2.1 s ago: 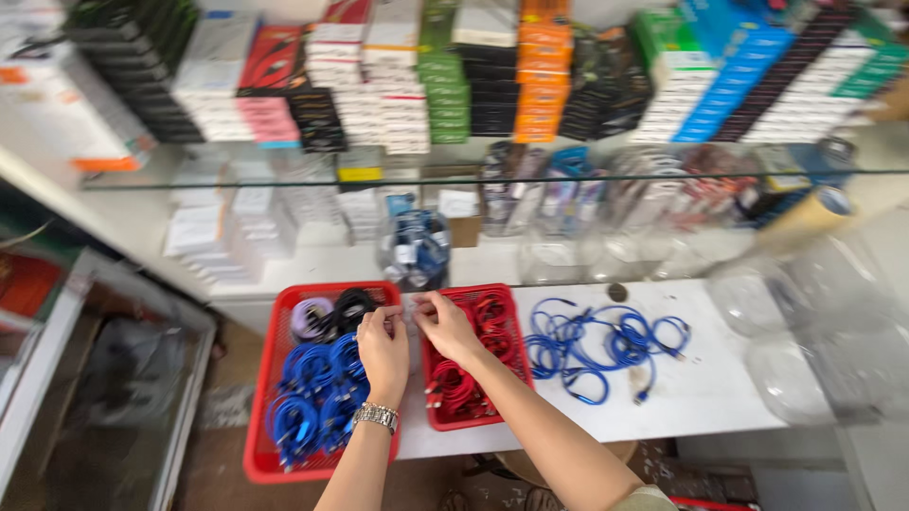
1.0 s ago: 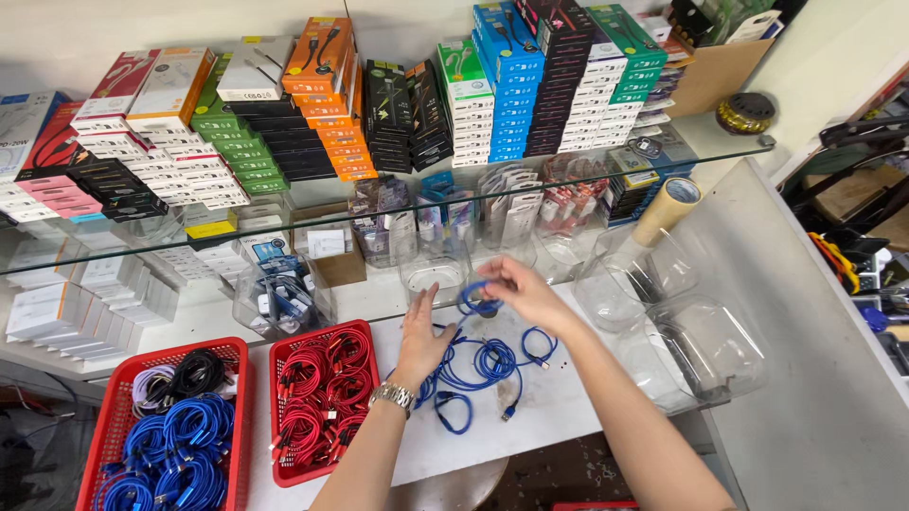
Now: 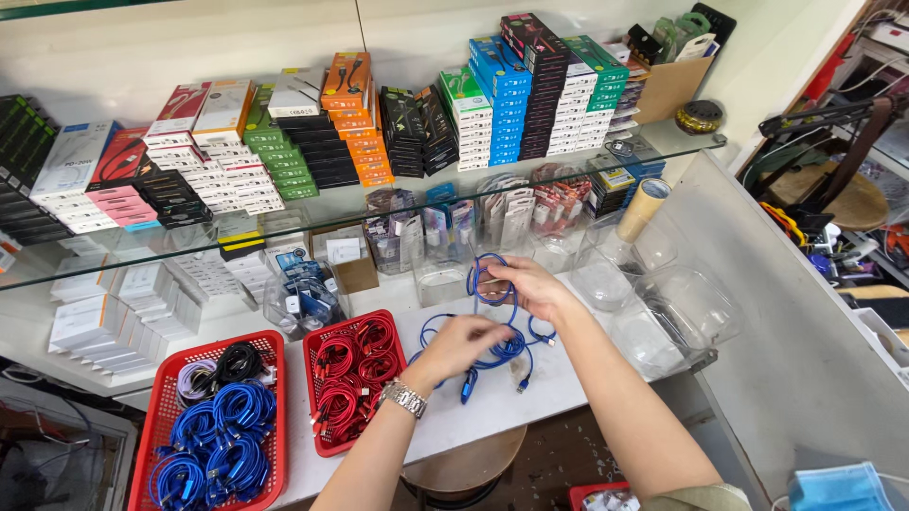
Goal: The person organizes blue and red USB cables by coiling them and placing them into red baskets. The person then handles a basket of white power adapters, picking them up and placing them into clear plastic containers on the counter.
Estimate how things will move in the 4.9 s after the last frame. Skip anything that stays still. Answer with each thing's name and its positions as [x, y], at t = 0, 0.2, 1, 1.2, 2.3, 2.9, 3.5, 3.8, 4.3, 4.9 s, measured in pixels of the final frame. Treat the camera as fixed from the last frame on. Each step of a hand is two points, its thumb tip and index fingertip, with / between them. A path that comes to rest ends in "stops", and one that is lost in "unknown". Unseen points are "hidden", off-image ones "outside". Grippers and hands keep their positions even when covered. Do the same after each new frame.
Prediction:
blue USB cable: [491, 284] [487, 298] [495, 280] [483, 284] [470, 288] [493, 298] [463, 316] [488, 290] [467, 292] [427, 283]
left hand: [501, 336]/[504, 333] [464, 299]/[457, 258] [483, 287]/[495, 308] [481, 292]/[485, 298] [392, 277]/[402, 276] [463, 273]/[469, 281] [391, 259]/[401, 263] [450, 292]/[454, 305] [425, 309]/[433, 327] [406, 290]/[430, 296]
right hand: [490, 266]/[477, 266] [487, 284]/[475, 287] [515, 262]/[493, 261] [516, 268]/[505, 259] [560, 318]/[559, 325] [497, 309]/[483, 319] [534, 354]/[540, 360] [500, 292]/[492, 296] [488, 292]/[483, 286] [476, 299]/[483, 303]

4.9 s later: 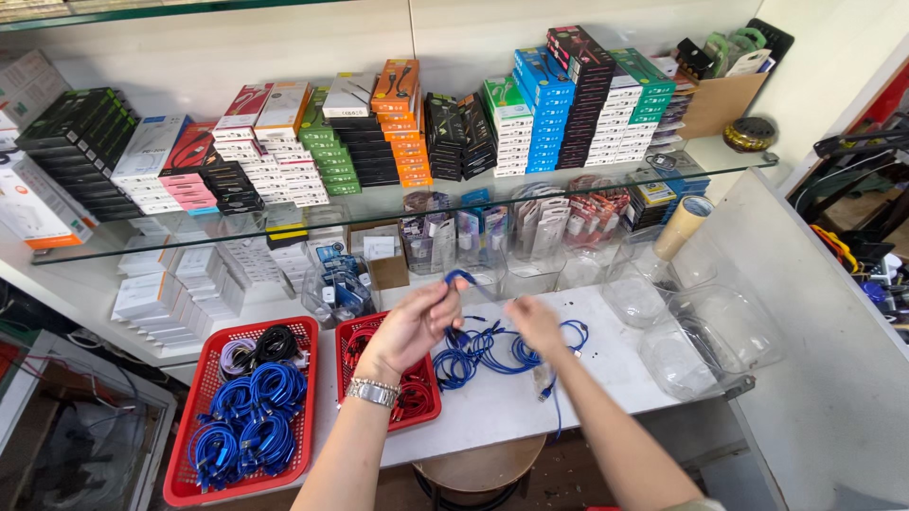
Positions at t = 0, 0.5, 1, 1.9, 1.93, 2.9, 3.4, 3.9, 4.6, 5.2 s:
blue USB cable: [462, 280] [473, 292] [456, 312] [471, 319] [472, 318] [460, 296] [480, 324] [479, 306] [482, 311] [448, 323]
left hand: [441, 286]/[463, 294] [462, 309]/[476, 322] [466, 286]/[479, 294] [471, 305]/[478, 338] [471, 301]/[479, 330] [465, 270]/[473, 283] [468, 303]/[468, 322] [474, 297]/[475, 301] [469, 311]/[475, 311] [438, 324]/[435, 322]
right hand: [507, 303]/[513, 309] [514, 277]/[504, 280] [459, 372]/[449, 387] [519, 286]/[510, 292] [519, 289]/[509, 296] [464, 340]/[452, 348] [491, 307]/[472, 300] [492, 293]/[480, 284] [507, 310]/[499, 302] [459, 316]/[449, 308]

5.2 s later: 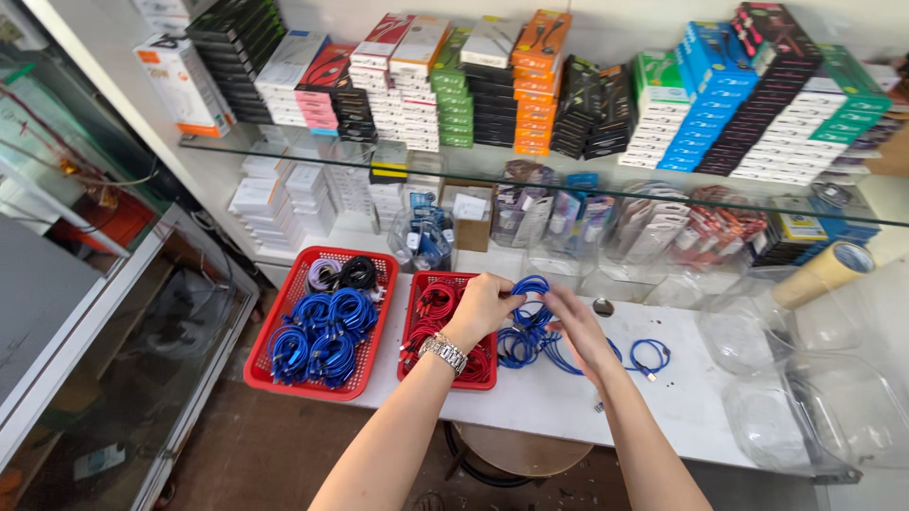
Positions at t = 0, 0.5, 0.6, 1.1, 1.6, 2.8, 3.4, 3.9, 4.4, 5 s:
blue USB cable: [531, 302] [395, 297] [360, 299] [327, 313] [360, 306] stops
blue USB cable: [565, 355] [565, 355] [565, 355] [565, 355] [565, 355] [618, 330] [628, 301] [611, 280] [641, 296] [648, 293]
left hand: [524, 300]/[521, 298] [379, 299]/[375, 291] [346, 301]/[341, 294] [316, 309]/[311, 306] [355, 274]/[354, 273] [579, 321]/[571, 317] [580, 308]/[589, 311] [589, 299]/[584, 287] [607, 306]/[600, 306] [592, 292]/[583, 287]
right hand: [548, 300]/[538, 288] [403, 293]/[397, 286] [371, 296]/[366, 290] [336, 308]/[330, 303] [367, 282]/[365, 278] [610, 322]/[614, 322] [630, 291]/[625, 296] [606, 273]/[599, 265] [646, 286]/[638, 285] [646, 281]/[635, 267]

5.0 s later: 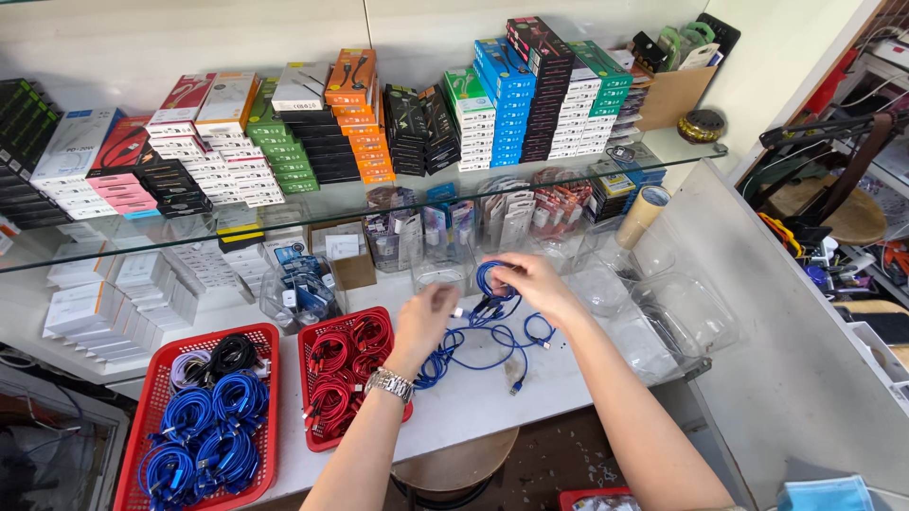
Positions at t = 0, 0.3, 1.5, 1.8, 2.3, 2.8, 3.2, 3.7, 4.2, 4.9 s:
blue USB cable: [494, 281] [468, 280] [463, 297] [453, 304] [462, 294] [464, 307] [508, 279] [499, 296] [468, 292] [396, 296]
left hand: [457, 295]/[452, 293] [482, 296]/[453, 263] [471, 328]/[472, 333] [443, 320]/[452, 327] [466, 331]/[474, 335] [456, 308]/[469, 309] [440, 340]/[450, 341] [410, 287]/[423, 282] [454, 289]/[465, 295] [405, 268]/[416, 279]
right hand: [496, 270]/[485, 261] [483, 281]/[477, 263] [484, 272]/[478, 284] [535, 275]/[535, 272] [485, 292]/[477, 305] [477, 335]/[469, 309] [555, 249]/[543, 265] [571, 303]/[554, 309] [488, 305]/[483, 295] [416, 358]/[421, 378]

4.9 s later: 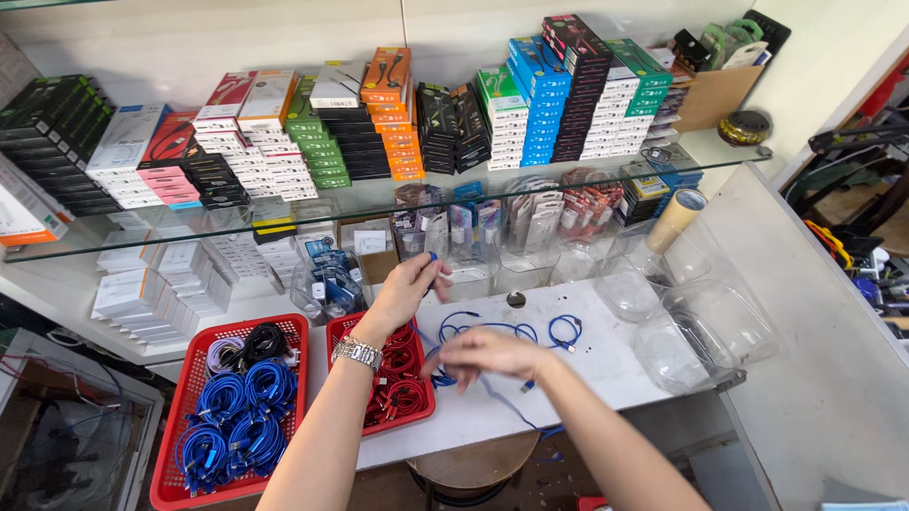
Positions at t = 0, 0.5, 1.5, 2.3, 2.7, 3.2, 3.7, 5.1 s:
blue USB cable: [429, 291] [475, 275] [450, 300] [420, 269] [392, 282] [426, 287] [412, 358] [422, 325]
left hand: [438, 264]/[447, 276] [457, 244]/[470, 251] [476, 320]/[458, 312] [391, 240]/[407, 251] [415, 285]/[402, 288] [413, 265]/[430, 270] [422, 333]/[421, 363] [418, 314]/[418, 304]
right hand: [445, 354]/[448, 374] [493, 310]/[479, 316] [503, 340]/[499, 348] [470, 344]/[471, 349] [462, 341]/[457, 343] [454, 310]/[450, 324] [467, 309]/[461, 309] [420, 315]/[425, 312]

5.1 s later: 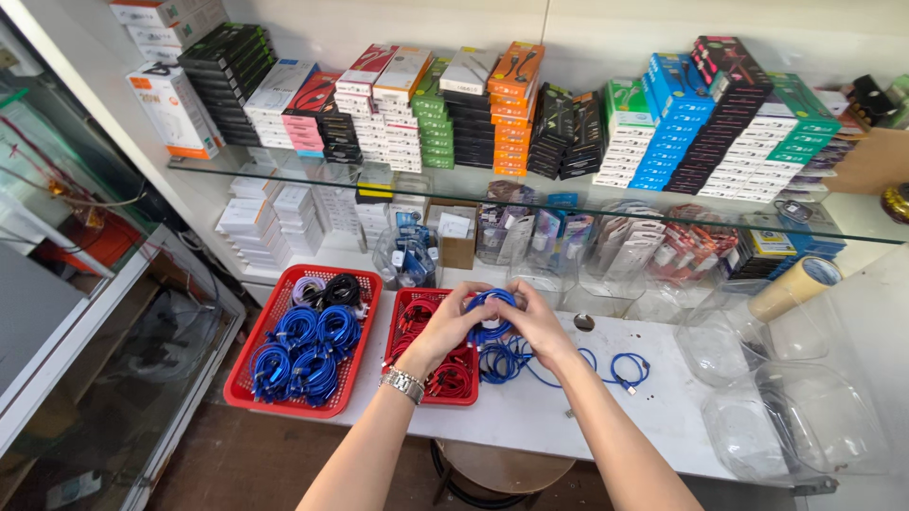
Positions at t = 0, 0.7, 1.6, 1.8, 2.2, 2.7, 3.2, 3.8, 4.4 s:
blue USB cable: [490, 312] [393, 337] [304, 366] [305, 360] [319, 372] stops
blue USB cable: [547, 370] [547, 370] [547, 370] [547, 370] [547, 370] [547, 370] [573, 361] [611, 282] [594, 300]
left hand: [491, 300]/[493, 291] [365, 339]/[364, 330] [265, 361]/[268, 358] [259, 346]/[258, 342] [332, 310]/[336, 309] [474, 298]/[476, 296] [527, 326]/[529, 326] [564, 316]/[566, 317] [571, 293]/[573, 289]
right hand: [492, 302]/[497, 300] [401, 328]/[396, 324] [299, 358]/[297, 352] [303, 350]/[303, 350] [352, 306]/[354, 306] [482, 304]/[482, 305] [578, 390]/[584, 381] [612, 295]/[601, 279] [590, 308]/[592, 318]

